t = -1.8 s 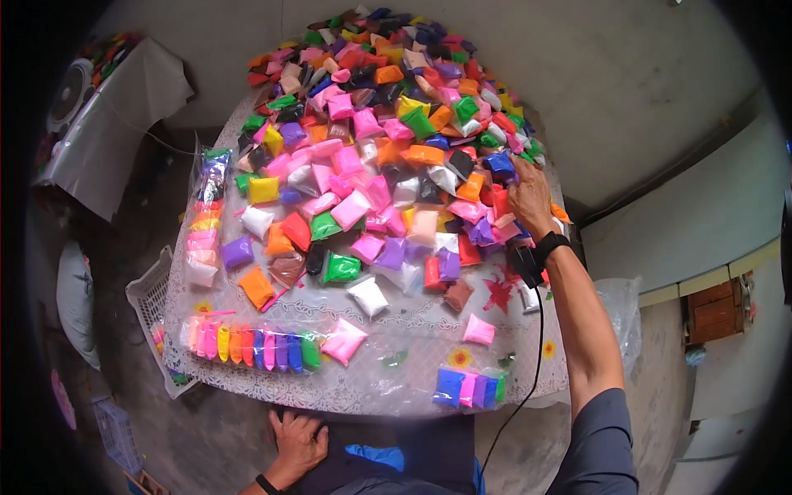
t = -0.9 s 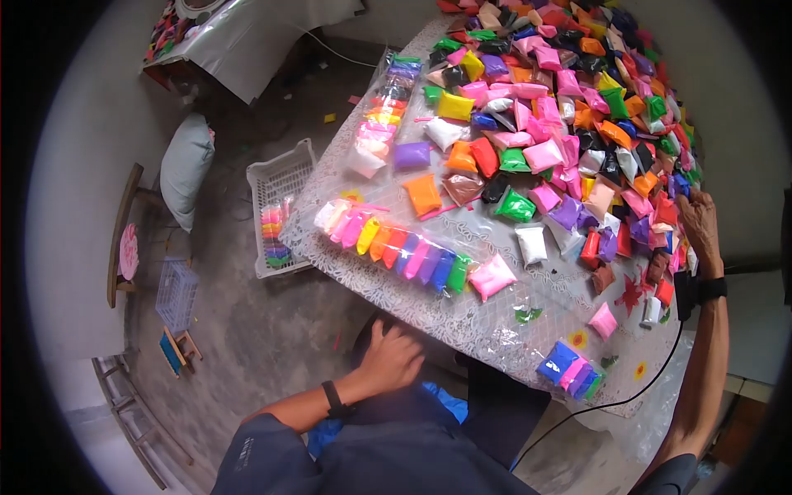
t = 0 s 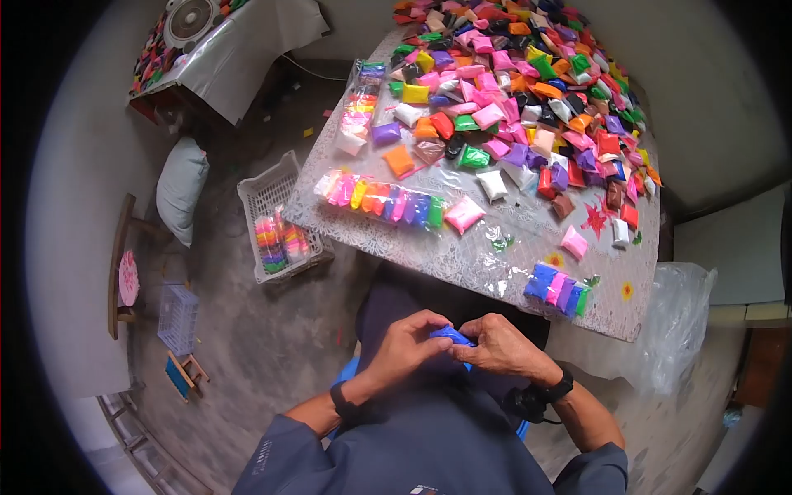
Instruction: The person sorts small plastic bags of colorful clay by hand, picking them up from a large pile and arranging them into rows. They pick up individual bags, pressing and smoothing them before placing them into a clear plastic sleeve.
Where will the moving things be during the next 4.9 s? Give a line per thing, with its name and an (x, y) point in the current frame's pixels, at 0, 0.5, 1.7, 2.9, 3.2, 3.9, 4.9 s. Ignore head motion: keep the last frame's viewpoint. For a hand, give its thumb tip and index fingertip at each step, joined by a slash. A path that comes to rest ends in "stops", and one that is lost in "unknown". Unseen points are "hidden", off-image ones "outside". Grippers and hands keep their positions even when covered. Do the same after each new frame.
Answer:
blue clay bag: (452, 337) (465, 333) (475, 339) (471, 336) (473, 340) (522, 316) (504, 318)
left hand: (447, 341)/(450, 324) (457, 333)/(458, 321) (470, 325)/(467, 326) unknown
right hand: (454, 348)/(464, 344) (465, 339)/(466, 341) (478, 341)/(480, 349) (485, 333)/(476, 334) (481, 331)/(475, 331) (517, 322)/(520, 316) (502, 324)/(501, 316)

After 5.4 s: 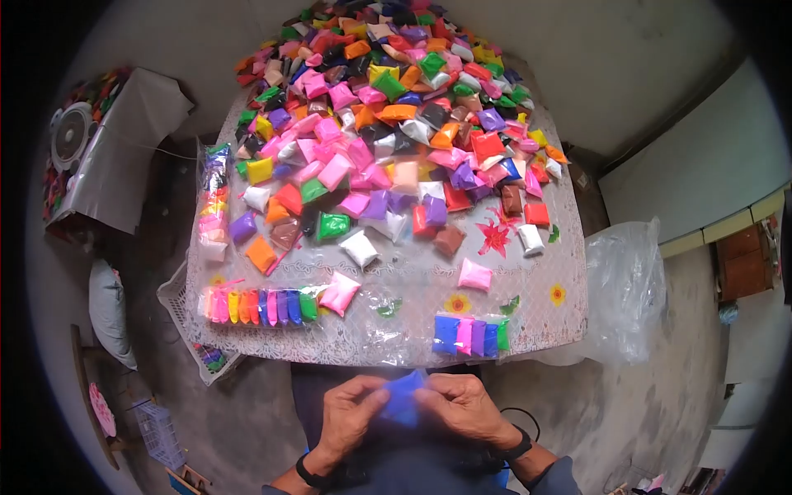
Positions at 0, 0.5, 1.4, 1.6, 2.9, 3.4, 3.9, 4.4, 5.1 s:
blue clay bag: (403, 392) (399, 394) (371, 402) (366, 401) (402, 374) (417, 363) (476, 322) (501, 285) (480, 270)
left hand: (388, 388)/(391, 384) (386, 393)/(385, 387) (370, 413)/(370, 400) (366, 410)/(366, 402) (256, 332)/(246, 323) (258, 327)/(248, 318) (273, 334)/(261, 316) (276, 336)/(261, 317) (280, 337)/(259, 317)
right hand: (416, 390)/(423, 399) (413, 392)/(407, 395) (371, 409)/(372, 406) (364, 406)/(364, 405) (408, 376)/(417, 390) (423, 365)/(430, 379) (487, 331)/(481, 349) (510, 292)/(505, 304) (491, 273)/(497, 285)

